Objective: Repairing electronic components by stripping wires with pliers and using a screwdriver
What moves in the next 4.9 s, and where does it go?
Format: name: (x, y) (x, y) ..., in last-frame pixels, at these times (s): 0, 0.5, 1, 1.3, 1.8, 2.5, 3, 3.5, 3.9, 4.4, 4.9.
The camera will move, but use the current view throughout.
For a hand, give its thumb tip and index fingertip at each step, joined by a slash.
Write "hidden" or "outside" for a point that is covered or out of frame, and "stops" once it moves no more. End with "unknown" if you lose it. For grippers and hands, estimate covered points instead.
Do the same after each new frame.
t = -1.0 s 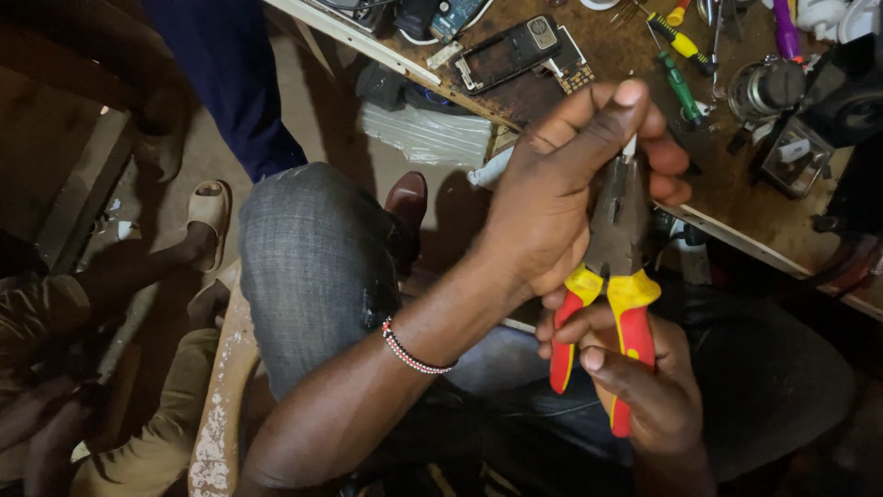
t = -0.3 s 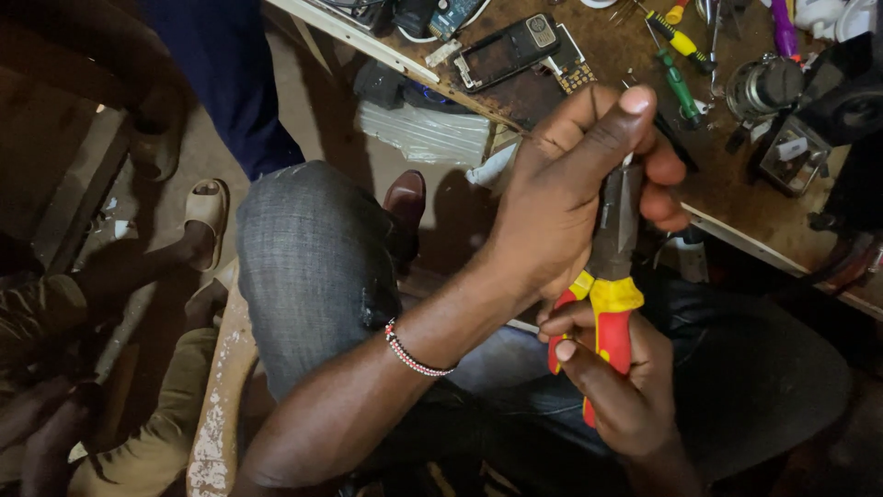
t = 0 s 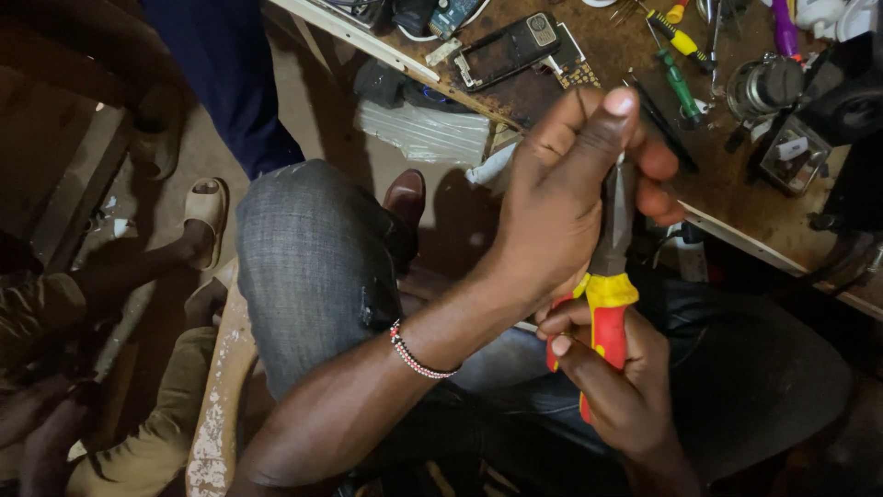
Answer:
red and yellow pliers: (604, 276) (622, 275) (610, 282) (618, 285) (618, 288) (613, 290) (615, 287) (617, 291) (618, 294) (608, 279) (614, 293)
short white wire: (621, 157) (605, 132) (633, 145) (637, 150) (634, 160) (612, 144) (631, 144) (641, 157) (636, 160) (595, 137) (626, 142)
left hand: (622, 104)/(634, 144) (591, 84)/(610, 114) (628, 99)/(649, 132) (632, 103)/(658, 143) (647, 113)/(655, 141) (601, 95)/(626, 118) (619, 103)/(658, 133) (634, 112)/(663, 149) (634, 112)/(660, 150) (575, 96)/(605, 129) (613, 104)/(653, 136)
right hand: (559, 338)/(546, 336) (571, 336)/(561, 321) (605, 384)/(565, 352) (614, 383)/(568, 355) (625, 389)/(580, 365) (591, 376)/(569, 357) (617, 389)/(581, 371) (623, 396)/(570, 385) (628, 391)/(588, 384) (608, 366)/(595, 367) (631, 386)/(627, 395)

